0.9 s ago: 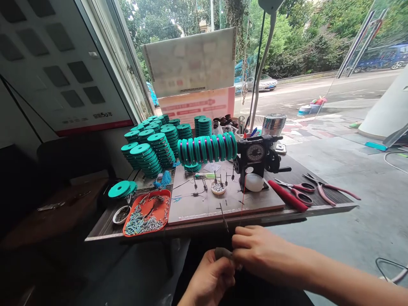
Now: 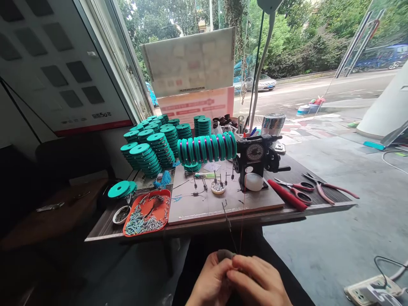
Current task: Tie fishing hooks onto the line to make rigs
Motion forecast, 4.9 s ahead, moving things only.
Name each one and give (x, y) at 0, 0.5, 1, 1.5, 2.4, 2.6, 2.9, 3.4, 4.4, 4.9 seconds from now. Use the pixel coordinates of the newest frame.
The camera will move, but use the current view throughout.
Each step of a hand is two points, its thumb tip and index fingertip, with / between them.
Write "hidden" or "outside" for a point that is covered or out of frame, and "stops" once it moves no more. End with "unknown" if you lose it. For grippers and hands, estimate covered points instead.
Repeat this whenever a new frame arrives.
red fishing line with dark beads: (242, 231) (243, 231) (235, 225) (235, 227) (235, 231) (237, 231) (238, 229) (238, 226) hidden hidden
small metal swivel hook: hidden (241, 263) hidden hidden (230, 261) (233, 260) (232, 258) (230, 255) hidden hidden
left hand: (239, 263)/(233, 269) (244, 266)/(242, 260) (235, 267)/(230, 260) (203, 254)/(210, 251) (234, 259)/(231, 260) (235, 261)/(234, 264) (235, 263)/(234, 264) (235, 262)/(233, 263) (225, 257)/(223, 261) (216, 253)/(217, 252)
right hand: (239, 282)/(230, 284) (253, 267)/(250, 274) (223, 272)/(230, 283) (195, 236)/(197, 240) (237, 267)/(237, 277) (237, 260)/(235, 258) (232, 251)/(234, 262) (232, 251)/(234, 261) (206, 262)/(210, 265) (201, 234)/(201, 241)

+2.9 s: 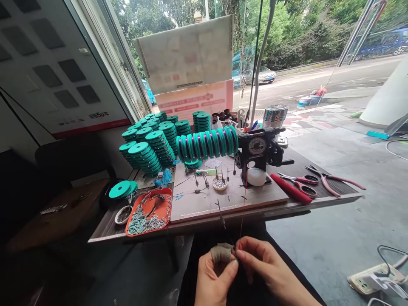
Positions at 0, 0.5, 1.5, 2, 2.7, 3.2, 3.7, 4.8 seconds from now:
small metal swivel hook: (237, 255) (234, 253) hidden hidden (226, 261) (229, 258) hidden hidden
left hand: (239, 261)/(238, 262) (239, 260)/(238, 260) (229, 255)/(227, 259) (220, 251)/(221, 250) (229, 262)/(226, 262) (229, 265)/(233, 263) (206, 253)/(214, 246) (227, 262)/(227, 259)
right hand: (236, 248)/(238, 259) (236, 248)/(238, 258) (210, 260)/(214, 263) (204, 232)/(204, 239) (236, 267)/(235, 265) (237, 280)/(239, 290) (196, 236)/(201, 243) (229, 268)/(238, 290)

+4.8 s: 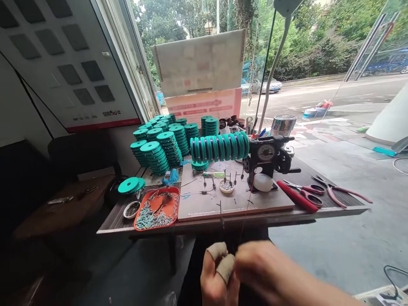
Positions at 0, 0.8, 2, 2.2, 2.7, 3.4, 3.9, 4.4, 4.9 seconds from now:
small metal swivel hook: hidden (237, 259) (245, 249) (246, 248) (242, 248) (234, 247) (236, 248) stops
left hand: (233, 261)/(234, 258) (239, 258)/(235, 257) (246, 248)/(243, 254) (247, 251)/(245, 254) (224, 248)/(233, 245) (239, 245)/(238, 247) (236, 248)/(242, 251) (230, 242)/(231, 244) (242, 246)/(240, 249)
right hand: (236, 266)/(244, 287) (239, 271)/(236, 265) (264, 259)/(260, 272) (262, 261)/(259, 274) (217, 232)/(221, 239) (233, 257)/(231, 262) (254, 273)/(253, 282) (219, 226)/(222, 233) (237, 250)/(238, 265)

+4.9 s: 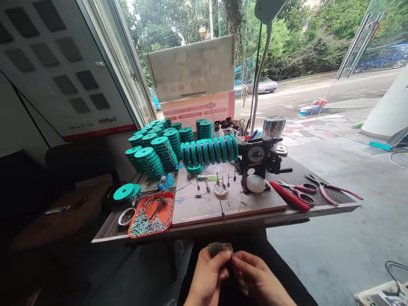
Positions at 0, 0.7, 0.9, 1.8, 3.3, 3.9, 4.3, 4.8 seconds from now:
red fishing line with dark beads: (235, 226) hidden hidden (239, 225) (239, 221) (239, 216) (240, 212) (238, 219)
left hand: (234, 250)/(232, 252) (214, 250)/(219, 246) (212, 248)/(219, 245) (238, 252)/(237, 259) (232, 262)/(232, 260) (235, 259)/(235, 258) (237, 258)/(236, 256) (232, 258)/(231, 256)
right hand: (230, 254)/(232, 269) (203, 232)/(202, 238) (189, 235)/(194, 232) (243, 273)/(257, 286) (241, 258)/(236, 263) (232, 255)/(230, 259) (237, 255)/(232, 259) (239, 264)/(237, 256)

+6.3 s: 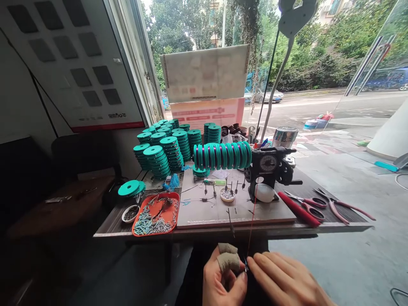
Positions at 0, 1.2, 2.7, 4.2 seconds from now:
left hand: (246, 274)/(245, 272) (242, 279)/(244, 268) (244, 278)/(245, 270) (243, 266)/(238, 260)
right hand: (270, 273)/(250, 267) (241, 256)/(243, 268) (240, 261)/(241, 269) (256, 275)/(261, 289)

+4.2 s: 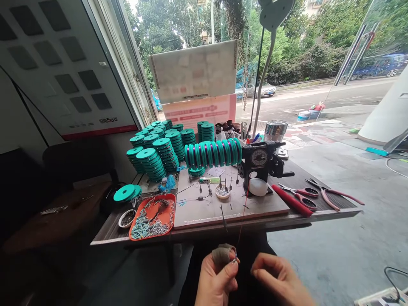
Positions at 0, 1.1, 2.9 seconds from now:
red fishing line with dark beads: (241, 228) (241, 229) (249, 226)
left hand: (238, 263)/(234, 257) (240, 252)/(238, 258) (243, 252)/(238, 263)
right hand: (252, 270)/(258, 283) (233, 273)/(236, 284) unknown

